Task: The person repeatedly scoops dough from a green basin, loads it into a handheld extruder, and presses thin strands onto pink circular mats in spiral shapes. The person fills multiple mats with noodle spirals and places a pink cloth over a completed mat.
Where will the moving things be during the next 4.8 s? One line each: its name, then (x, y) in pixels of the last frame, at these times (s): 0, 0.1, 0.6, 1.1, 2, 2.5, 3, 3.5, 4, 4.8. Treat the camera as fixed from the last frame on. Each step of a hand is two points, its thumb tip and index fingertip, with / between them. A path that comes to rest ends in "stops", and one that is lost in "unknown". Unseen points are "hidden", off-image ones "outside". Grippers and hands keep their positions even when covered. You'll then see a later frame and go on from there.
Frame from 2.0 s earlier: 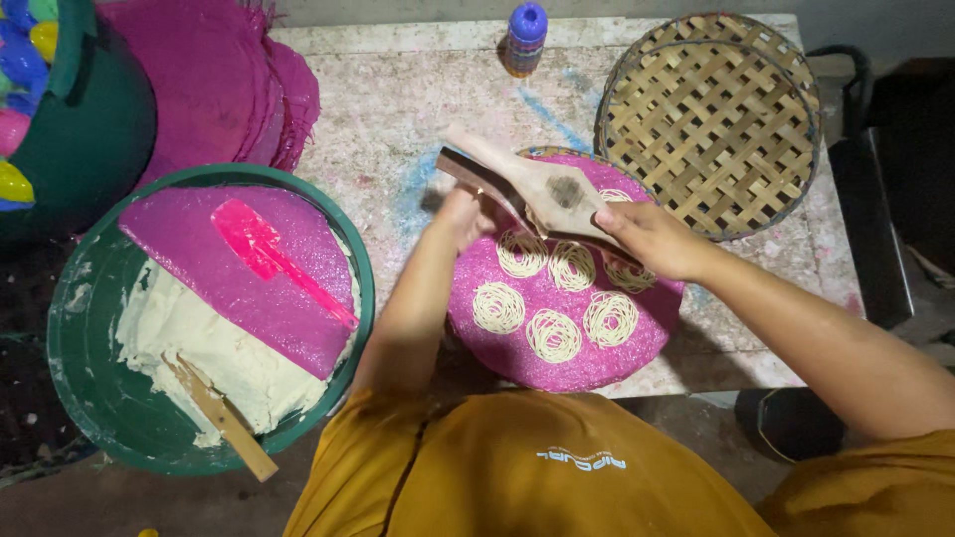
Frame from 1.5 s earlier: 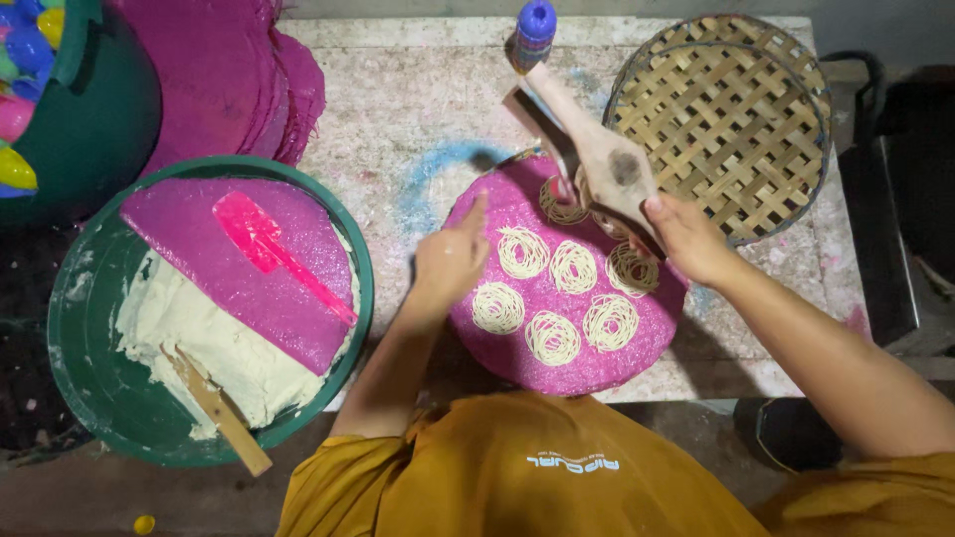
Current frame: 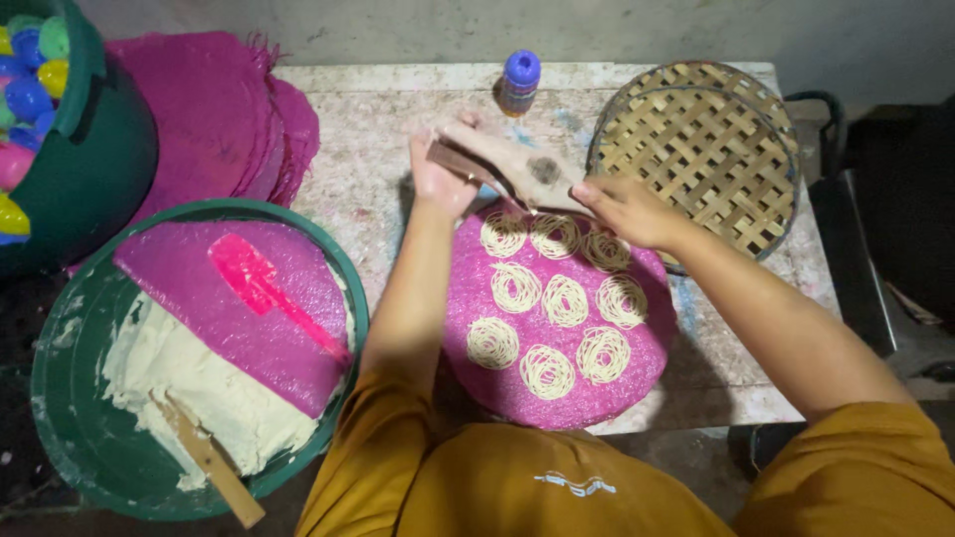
wooden handheld noodle press: (530, 173) (535, 176) (574, 159) (469, 244) (469, 222) (482, 211) (774, 308) (734, 364) stops
bamboo tray with pink mat of noodle spirals: (560, 310) (560, 310) (560, 310) (560, 310) (560, 310) (560, 310) (560, 310) (545, 307) (553, 306) (412, 171)
left hand: (421, 115)/(465, 115) (457, 131)/(508, 146) (481, 233)/(458, 182) (333, 200)/(377, 214) (341, 175)/(381, 182) (424, 224)/(410, 207) (417, 334)/(395, 293) (429, 348)/(434, 325) (449, 349)/(439, 311) (437, 343)/(446, 326)
right hand: (567, 185)/(577, 210) (577, 187)/(574, 200) (599, 171)/(591, 200) (517, 245)/(527, 260) (515, 224)/(538, 241) (516, 214)/(529, 229) (736, 349)/(745, 359) (717, 402)/(762, 404) (654, 357)/(647, 319) (475, 199)/(464, 181)

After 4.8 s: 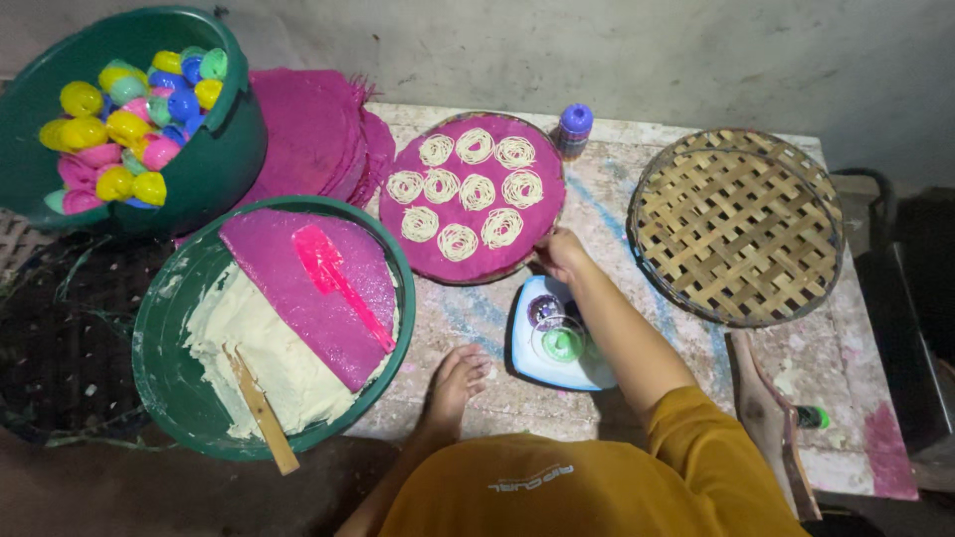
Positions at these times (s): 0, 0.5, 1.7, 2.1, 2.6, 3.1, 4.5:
round woven bamboo tray: (733, 234) (736, 233) (610, 330) (594, 337) stops
round pink mat: (301, 134) (301, 134) (301, 134) (301, 134) (301, 134) (263, 145) (596, 350)
green basin of colorful molds: (131, 122) (131, 122) (131, 122) (127, 130) (146, 123) (30, 229) hidden
left hand: (471, 357)/(481, 344) (526, 356)/(512, 320) (364, 340)/(385, 306) (90, 214)/(108, 210) (86, 187)/(129, 178) outside/(11, 308) unknown
right hand: (524, 230)/(515, 213) (752, 281)/(756, 274) (675, 431)/(675, 418) (741, 427)/(774, 425) (380, 197)/(380, 184) (298, 165)/(313, 163) (709, 373)/(708, 338)

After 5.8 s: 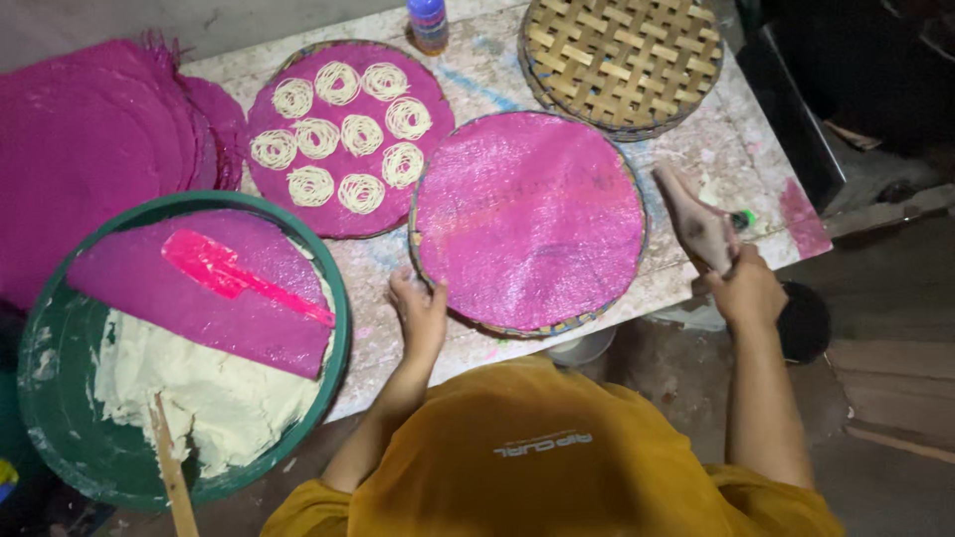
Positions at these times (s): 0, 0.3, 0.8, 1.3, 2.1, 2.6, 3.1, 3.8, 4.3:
wooden handheld noodle press: (700, 227) (771, 188) (527, 379) (416, 496) outside (10, 393) outside (365, 257) (403, 230)
wooden dough spatula: (173, 470) (173, 470) (173, 470) (173, 470) (196, 464) (135, 377) (197, 392) (303, 335) (445, 259)
left hand: (446, 280)/(411, 260) (551, 280)/(551, 226) (572, 388)/(580, 333) (333, 495)/(336, 478) (28, 453)/(26, 424) (87, 386)/(82, 371) (59, 379)/(47, 352) (393, 276)/(384, 224) (436, 248)/(434, 205)
right hand: (706, 275)/(744, 250) (736, 251)/(740, 253) (604, 372)/(610, 314) (531, 417)/(534, 373) (212, 478)/(220, 455) (215, 350)/(194, 342) (241, 395)/(249, 379) (433, 300)/(423, 274) (548, 261)/(520, 236)

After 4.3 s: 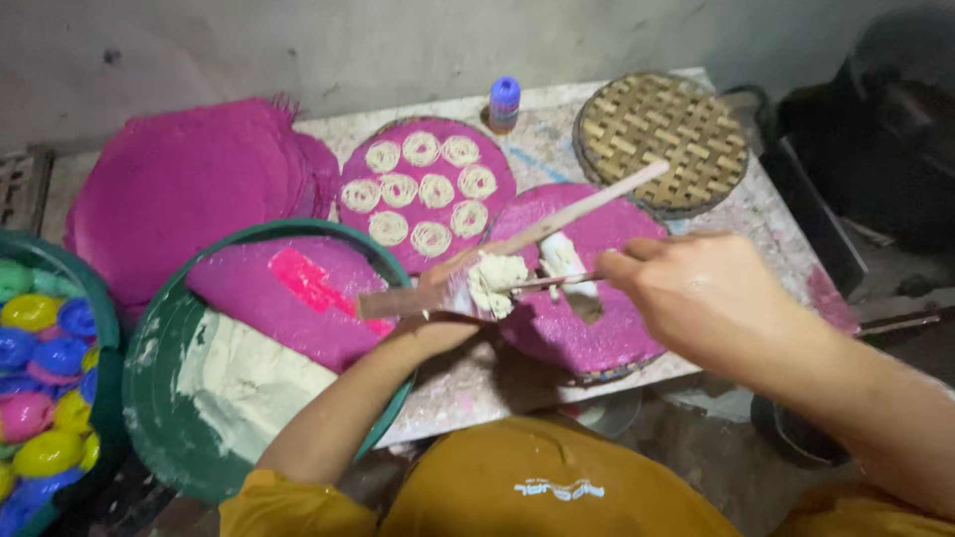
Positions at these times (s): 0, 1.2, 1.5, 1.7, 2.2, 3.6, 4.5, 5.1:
wooden handheld noodle press: (480, 272) (526, 221) (556, 214) (551, 211) (555, 245) (494, 337) (627, 288) (593, 293)
wooden dough spatula: (552, 280) (570, 294) (612, 268) (593, 317) (664, 262) (273, 408) stops
left hand: (503, 292)/(504, 256) (536, 228)/(513, 181) (573, 239)/(536, 163) (563, 238)/(534, 177) (538, 288)/(551, 273) (508, 354)/(496, 322) (512, 256)/(524, 220) (480, 257)/(486, 250)
right hand: (621, 299)/(596, 277) (587, 326)/(581, 284) (621, 312)/(617, 282) (611, 332)/(608, 302) (671, 300)/(672, 268) (586, 353)/(564, 294) (692, 300)/(652, 329) (645, 300)/(660, 344)

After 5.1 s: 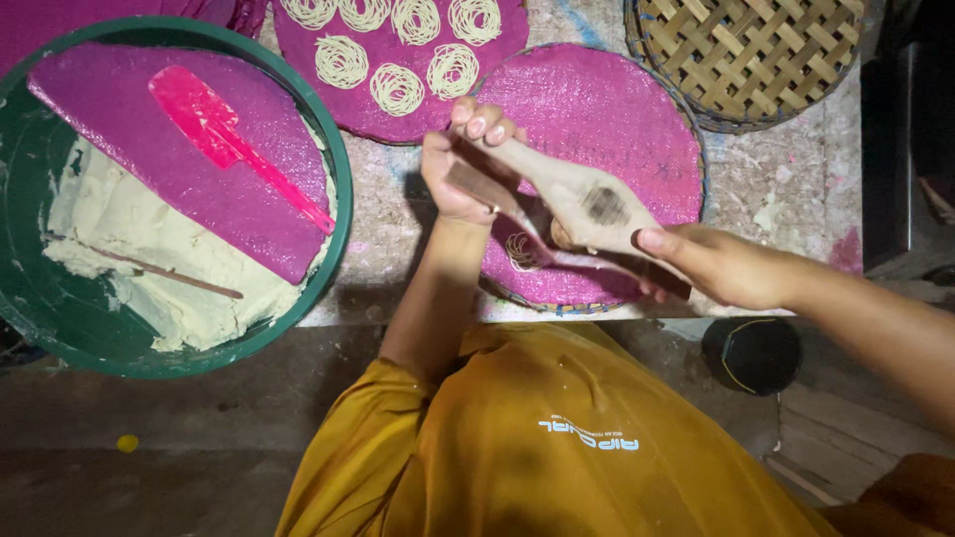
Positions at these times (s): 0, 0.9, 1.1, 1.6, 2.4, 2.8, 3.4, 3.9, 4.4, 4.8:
wooden handheld noodle press: (579, 212) (572, 188) (576, 183) (560, 196) (522, 125) (532, 122) (558, 92) (555, 93) (547, 69) (535, 70)
left hand: (445, 130)/(454, 122) (484, 161)/(512, 164) (487, 184)/(508, 176) (421, 134)/(464, 95) (375, 55)/(395, 66) (383, 51)/(409, 56) (468, 136)/(456, 105) outside outside/(435, 7) outside
right hand: (640, 234)/(639, 285) (640, 215)/(624, 244) (636, 212)/(619, 237) (637, 208)/(607, 249) (572, 146)/(585, 183) (586, 139)/(595, 174) (599, 123)/(597, 150) (609, 98)/(596, 158) (594, 77)/(604, 121) (585, 77)/(590, 123)

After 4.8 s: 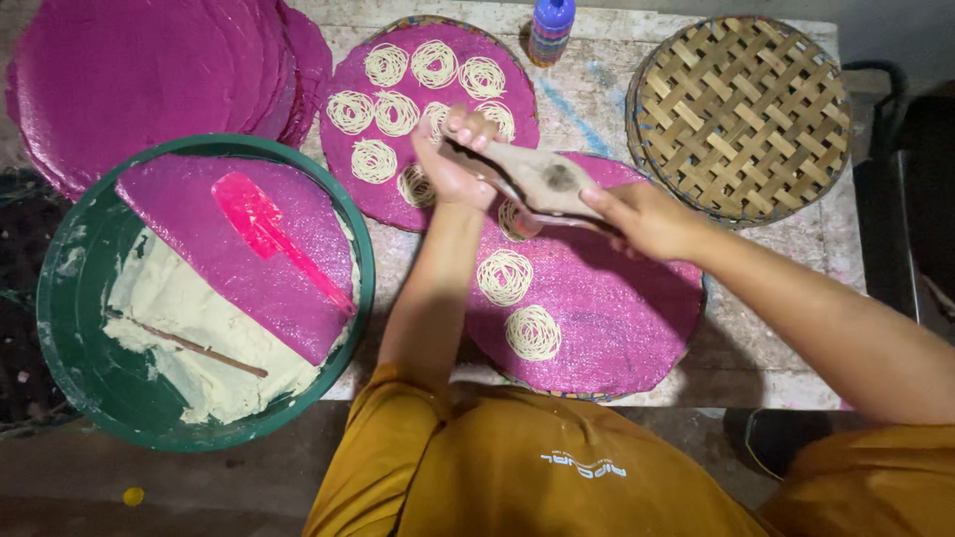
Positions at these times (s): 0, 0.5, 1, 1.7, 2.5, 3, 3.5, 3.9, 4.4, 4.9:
wooden handheld noodle press: (543, 182) (557, 161) (626, 134) (600, 168) (620, 139) (688, 118) (768, 219) (740, 225) (490, 491) (272, 380)
left hand: (420, 104)/(450, 124) (502, 128)/(533, 145) (510, 182)/(505, 131) (493, 67)/(527, 98) (528, 65)/(576, 82) (541, 157)/(545, 135) (530, 169)/(515, 167) (591, 226)/(597, 134) (497, 461)/(475, 459) (186, 422)/(229, 412)
right hand: (587, 190)/(593, 224) (598, 174)/(607, 203) (664, 160)/(648, 198) (640, 179)/(648, 209) (663, 154)/(672, 177) (720, 152)/(692, 183) (783, 278)/(718, 279) (730, 303)/(715, 287) (563, 520)/(575, 437) (368, 328)/(362, 307)

